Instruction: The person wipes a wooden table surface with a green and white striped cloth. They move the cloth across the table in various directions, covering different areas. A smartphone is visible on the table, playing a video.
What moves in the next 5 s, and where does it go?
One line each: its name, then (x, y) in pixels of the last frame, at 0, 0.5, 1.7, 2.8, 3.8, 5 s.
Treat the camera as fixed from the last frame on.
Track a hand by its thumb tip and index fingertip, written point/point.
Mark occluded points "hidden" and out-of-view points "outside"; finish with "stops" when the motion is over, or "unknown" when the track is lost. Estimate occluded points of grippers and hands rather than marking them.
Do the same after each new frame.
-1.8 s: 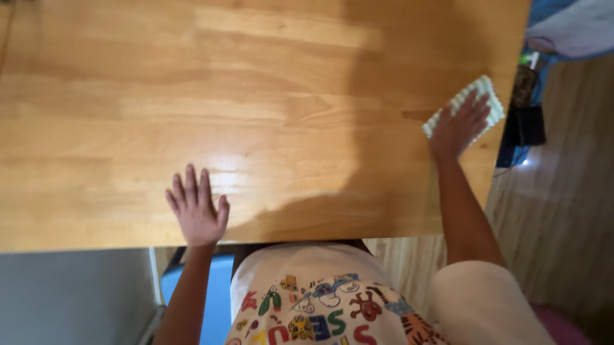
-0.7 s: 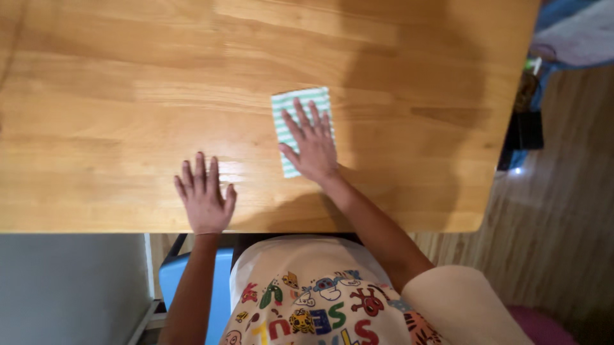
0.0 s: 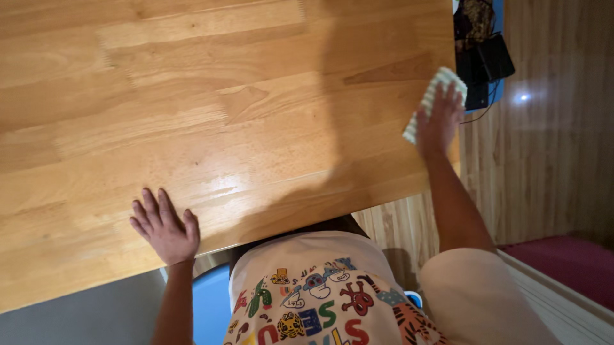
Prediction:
green and white striped cloth: (436, 107) (325, 148) (398, 146) (244, 208) (410, 166) (234, 180)
right hand: (421, 107)/(441, 82) (300, 156)/(310, 126) (375, 149)/(391, 122) (226, 234)/(217, 206) (387, 167)/(401, 143) (213, 205)/(205, 171)

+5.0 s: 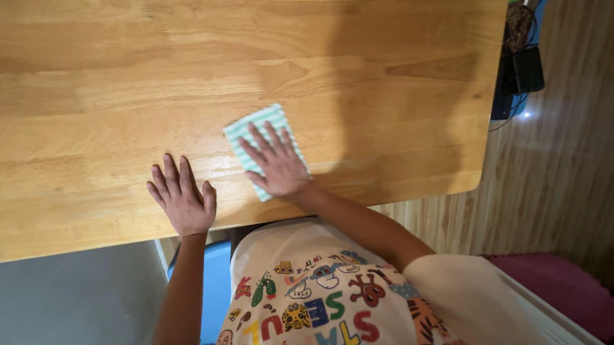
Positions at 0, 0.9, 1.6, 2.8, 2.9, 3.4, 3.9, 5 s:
green and white striped cloth: (268, 151) (473, 108) (359, 91) (394, 47) (426, 40) (478, 81) (453, 159) (158, 213)
left hand: (206, 182)/(181, 159) (205, 180)/(181, 155) (207, 185)/(182, 161) (206, 186)/(182, 162) (205, 185)/(182, 161) (202, 182)/(179, 157) (200, 182)/(176, 157) (196, 204)/(165, 186)
right hand: (244, 174)/(240, 138) (451, 106)/(478, 79) (328, 97)/(347, 61) (362, 56)/(384, 15) (396, 46)/(426, 8) (464, 76)/(502, 60) (431, 155)/(462, 141) (196, 179)/(186, 152)

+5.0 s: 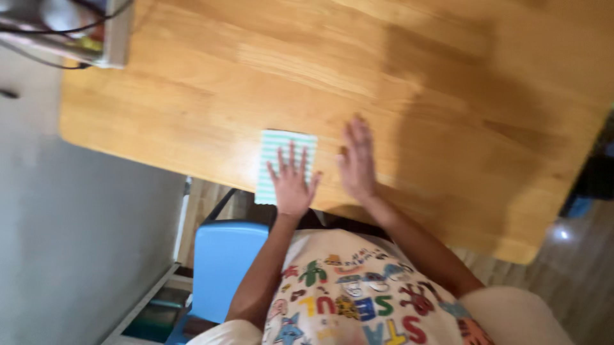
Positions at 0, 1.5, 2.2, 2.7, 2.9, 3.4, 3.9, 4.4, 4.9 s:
green and white striped cloth: (286, 168) (80, 120) (267, 156) (292, 167) (244, 157) (112, 122) (118, 130) (289, 132) (287, 116)
left hand: (320, 174)/(304, 147) (120, 114)/(88, 90) (310, 176)/(291, 143) (313, 174)/(311, 146) (270, 160)/(259, 133) (124, 108)/(105, 89) (134, 118)/(110, 98) (307, 138)/(308, 111) (305, 119)/(305, 93)
right hand: (340, 151)/(346, 125) (331, 162)/(337, 138) (327, 150)/(334, 127) (329, 148)/(331, 127) (329, 150)/(330, 129) (332, 157)/(334, 137) (332, 160)/(336, 138) (335, 153)/(345, 131) (336, 150)/(346, 129)

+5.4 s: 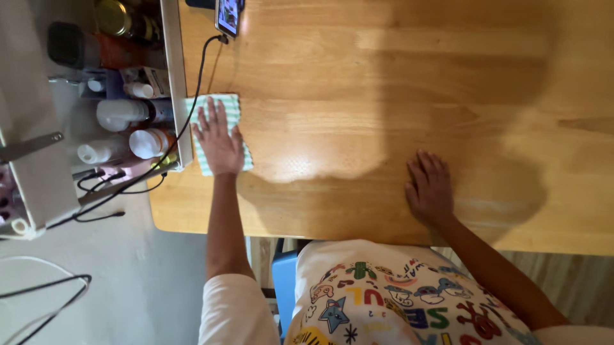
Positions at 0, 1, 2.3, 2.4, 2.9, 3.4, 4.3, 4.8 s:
green and white striped cloth: (219, 133) (396, 102) (199, 228) (189, 232) (201, 232) (294, 214) (292, 224) (207, 241)
left hand: (233, 125)/(219, 100) (416, 109)/(421, 75) (199, 223)/(179, 229) (184, 228)/(166, 240) (194, 228)/(179, 248) (291, 211)/(272, 224) (286, 224)/(271, 234) (198, 242)/(187, 253)
right hand: (408, 184)/(412, 162) (408, 181)/(411, 166) (401, 197)/(403, 188) (400, 198)/(403, 190) (399, 197)/(402, 188) (397, 213)/(395, 202) (396, 236)/(380, 216) (383, 238)/(367, 221)

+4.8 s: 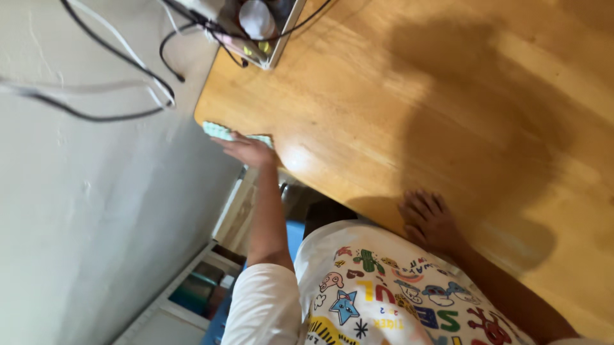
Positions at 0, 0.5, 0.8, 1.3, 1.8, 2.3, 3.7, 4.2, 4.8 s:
green and white striped cloth: (237, 137) (226, 130) (295, 153) (394, 208) (315, 157) (236, 117) (352, 165) (266, 111) (260, 96)
left hand: (232, 131)/(209, 137) (220, 124)/(202, 131) (295, 150)/(271, 152) (397, 200)/(365, 197) (313, 151)/(290, 153) (232, 111)/(213, 119) (354, 159)/(326, 159) (264, 104)/(240, 110) (269, 93)/(241, 91)
right hand: (407, 225)/(403, 203) (407, 227)/(403, 205) (415, 221)/(411, 197) (423, 217)/(415, 192) (418, 217)/(414, 195) (413, 210)/(408, 190) (417, 204)/(412, 180) (423, 200)/(418, 180) (421, 197)/(417, 178)

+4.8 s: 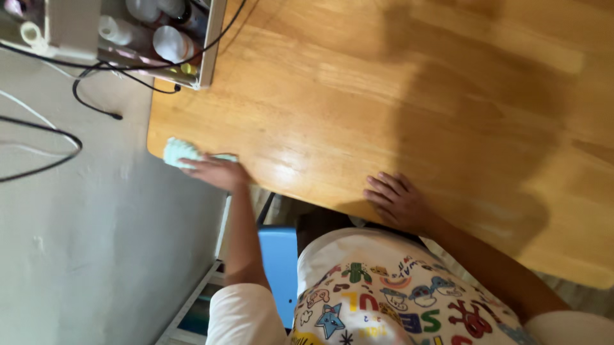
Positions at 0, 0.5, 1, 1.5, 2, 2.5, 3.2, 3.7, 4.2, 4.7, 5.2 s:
green and white striped cloth: (196, 156) (370, 184) (409, 197) (527, 243) (596, 257) (603, 255) (451, 211) (510, 216) (591, 238) (592, 242) (487, 228)
left hand: (203, 151)/(175, 158) (367, 213)/(364, 188) (381, 174)/(391, 155) (409, 172)/(422, 151) (420, 169)/(432, 148) (428, 177)/(439, 154) (433, 190)/(447, 171) (432, 204)/(447, 190) (417, 204)/(431, 193) (424, 204)/(440, 192) (421, 216)/(437, 200)
right hand: (377, 209)/(367, 192) (368, 202)/(361, 179) (402, 217)/(395, 195) (512, 226)/(546, 232) (599, 248)/outside (610, 252)/outside (448, 206)/(462, 219) (507, 212)/(518, 226) (591, 235)/(598, 250) (591, 236)/(604, 252) (476, 221)/(500, 233)

